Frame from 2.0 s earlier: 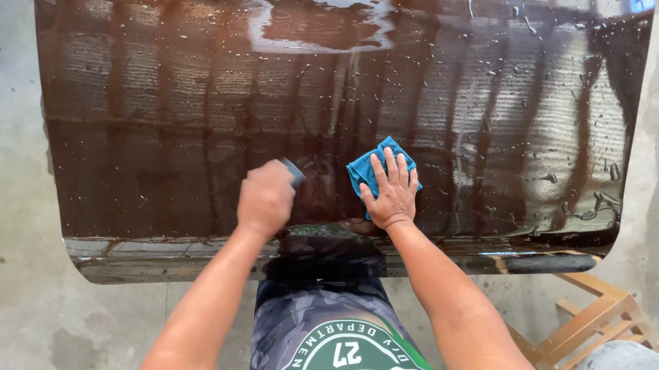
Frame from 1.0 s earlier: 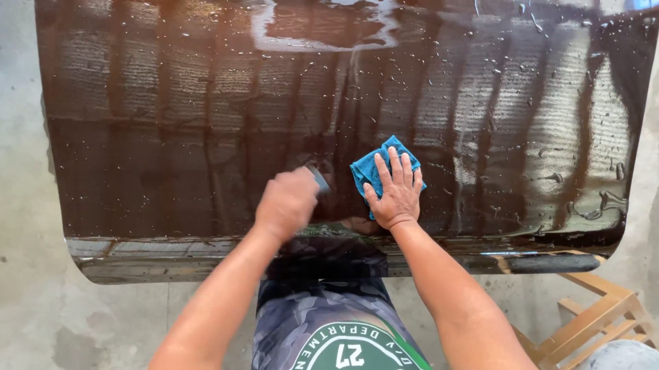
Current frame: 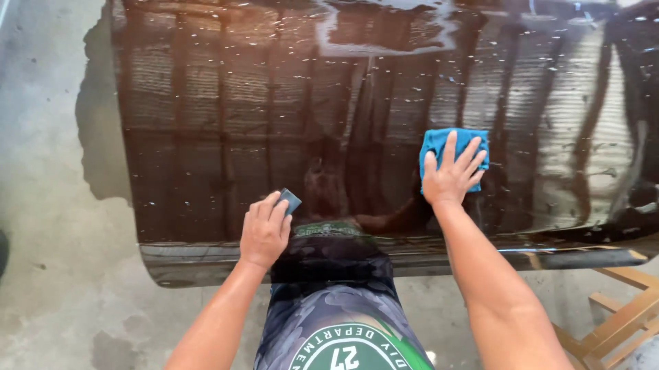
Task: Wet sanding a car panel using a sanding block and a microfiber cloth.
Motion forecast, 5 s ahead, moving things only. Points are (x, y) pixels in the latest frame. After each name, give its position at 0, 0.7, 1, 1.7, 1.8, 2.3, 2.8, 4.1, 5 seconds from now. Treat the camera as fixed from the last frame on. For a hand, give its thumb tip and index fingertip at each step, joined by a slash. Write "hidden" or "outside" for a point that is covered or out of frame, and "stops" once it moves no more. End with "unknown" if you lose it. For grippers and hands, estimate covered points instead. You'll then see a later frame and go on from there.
blue microfiber cloth: (455, 159) (464, 205) (454, 197) (454, 176) (459, 163) (452, 158) (451, 159) (449, 161) (433, 117)
small gray-blue sanding block: (286, 203) (282, 205) (282, 204) (353, 210) (380, 219) (391, 185) (360, 151) (397, 156) (205, 181)
left hand: (287, 215)/(284, 198) (286, 217)/(282, 201) (287, 216)/(283, 201) (351, 224)/(354, 207) (375, 233)/(382, 219) (388, 199)/(391, 190) (362, 160)/(363, 160) (388, 171)/(392, 165) (214, 191)/(203, 177)
right hand: (426, 155)/(452, 132) (440, 209)/(463, 187) (410, 197)/(449, 177) (421, 189)/(435, 160) (424, 174)/(441, 146) (419, 170)/(437, 141) (418, 172)/(435, 143) (417, 175)/(433, 146) (388, 123)/(426, 92)

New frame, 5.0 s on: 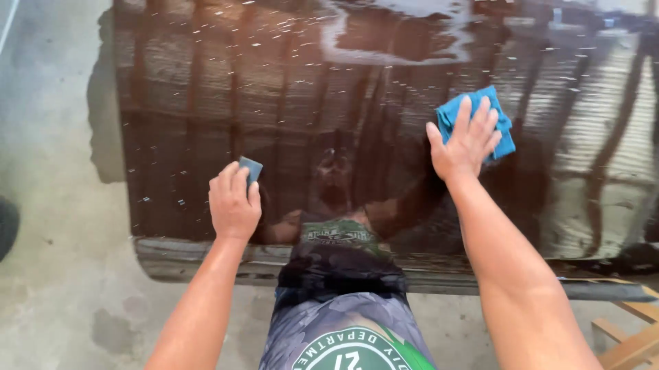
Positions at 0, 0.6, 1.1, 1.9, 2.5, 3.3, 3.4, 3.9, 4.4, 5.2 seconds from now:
blue microfiber cloth: (476, 125) (395, 170) (359, 189) (443, 216) (415, 167) (408, 144) (409, 144) (418, 144) (421, 146) (301, 116)
small gray-blue sanding block: (247, 173) (271, 191) (277, 193) (304, 161) (359, 172) (307, 67) (351, 106) (376, 126) (345, 153) (266, 175)
left hand: (254, 183)/(246, 169) (276, 204)/(271, 188) (281, 207)/(277, 190) (312, 173)/(312, 164) (352, 189)/(356, 181) (313, 82)/(310, 68) (349, 121)/(353, 112) (371, 140)/(376, 130) (335, 164)/(340, 154) (270, 189)/(265, 171)
right hand: (428, 128)/(470, 100) (367, 191)/(376, 163) (322, 214)/(337, 179) (409, 215)/(441, 196) (385, 182)/(400, 153) (384, 157)/(395, 129) (385, 158)/(397, 129) (398, 148)/(421, 126) (396, 148)/(424, 126) (277, 144)/(276, 110)

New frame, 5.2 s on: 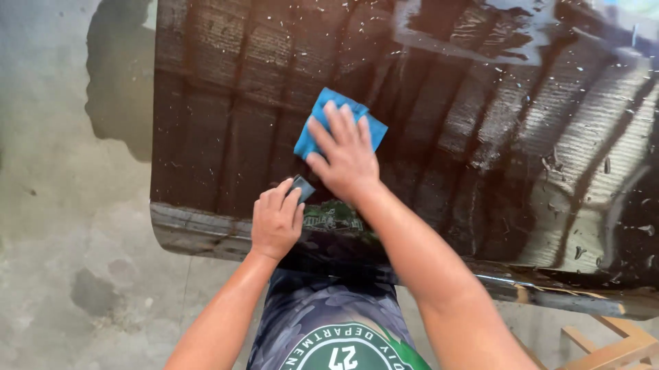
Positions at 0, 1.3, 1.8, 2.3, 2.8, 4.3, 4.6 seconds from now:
blue microfiber cloth: (340, 129) (460, 198) (444, 184) (449, 179) (447, 181) (451, 185) (449, 191)
small gray-blue sanding block: (299, 191) (356, 226) (367, 201) (365, 157) (374, 126) (376, 99) (358, 224)
left hand: (301, 206)/(298, 188) (344, 237)/(348, 233) (357, 212)/(363, 203) (355, 172)/(358, 166) (370, 138)/(373, 130) (368, 111)/(369, 106) (344, 219)/(351, 210)
right hand: (311, 158)/(313, 122) (437, 194)/(466, 176) (416, 189)/(442, 163) (422, 180)/(451, 158) (420, 182)/(448, 161) (428, 189)/(453, 165) (427, 192)/(452, 170)

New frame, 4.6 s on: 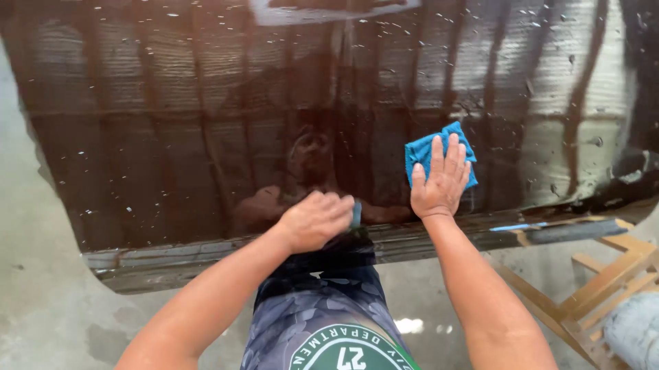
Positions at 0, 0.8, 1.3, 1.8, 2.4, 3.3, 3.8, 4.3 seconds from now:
blue microfiber cloth: (440, 160) (295, 138) (453, 224) (344, 279) (299, 248) (277, 180) (299, 123) (240, 187)
small gray-blue sanding block: (350, 214) (278, 214) (350, 212) (373, 267) (348, 256) (407, 189) (420, 177) (356, 186)
left hand: (335, 211)/(340, 201) (279, 232)/(277, 212) (357, 236)/(353, 211) (352, 272)/(356, 256) (295, 235)/(290, 231) (309, 190)/(280, 158) (343, 139)/(314, 100) (272, 194)/(243, 168)
right hand: (417, 166)/(438, 138) (274, 171)/(270, 133) (456, 220)/(461, 209) (346, 300)/(351, 272) (333, 246)/(338, 241) (404, 207)/(404, 191) (418, 191)/(422, 179) (363, 198)/(363, 200)

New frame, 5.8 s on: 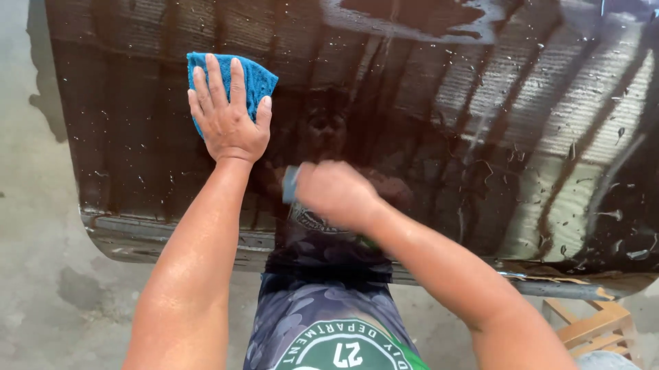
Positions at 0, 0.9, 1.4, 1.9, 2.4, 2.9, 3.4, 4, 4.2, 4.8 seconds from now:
blue microfiber cloth: (230, 90) (221, 93) (224, 95) (225, 93) (216, 89) (350, 52) (275, 92) (395, 192) (290, 156) (376, 215)
small gray-blue sanding block: (295, 184) (322, 63) (322, 49) (430, 69) (430, 87) (402, 171) (447, 148) (449, 128) (450, 125) (398, 81)
left hand: (266, 101)/(232, 61) (257, 104)/(225, 66) (257, 104)/(227, 67) (259, 103)/(230, 66) (253, 97)/(220, 58) (390, 84)/(378, 31) (305, 116)/(293, 74) (407, 224)/(424, 192) (319, 182)/(313, 144) (383, 244)/(399, 214)
right hand: (321, 195)/(317, 187) (323, 86)/(315, 75) (321, 73)/(317, 56) (422, 85)/(430, 69) (403, 114)/(401, 110) (399, 187)/(400, 171) (440, 161)/(450, 144) (440, 140)/(450, 122) (442, 138)/(453, 121) (395, 99)/(400, 79)

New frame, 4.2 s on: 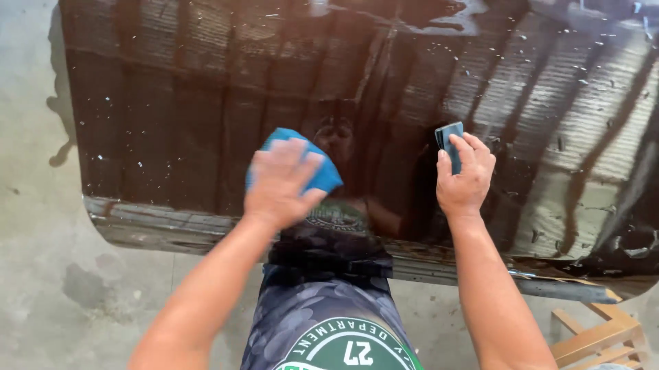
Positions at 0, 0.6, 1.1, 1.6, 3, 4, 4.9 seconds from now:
blue microfiber cloth: (292, 168) (375, 228) (211, 145) (233, 117) (200, 127) (201, 131) (418, 189)
small gray-blue sanding block: (450, 142) (400, 98) (312, 181) (313, 163) (263, 134) (340, 152) (472, 171)
left hand: (320, 194)/(315, 157) (382, 256)/(399, 228) (250, 148)/(218, 116) (268, 122)/(237, 87) (229, 123)/(199, 99) (234, 125)/(198, 100) (426, 216)/(445, 185)
right hand: (442, 154)/(452, 138) (397, 115)/(401, 97) (320, 201)/(310, 191) (320, 185)/(310, 173) (282, 142)/(280, 142) (354, 164)/(344, 160) (461, 179)/(474, 165)

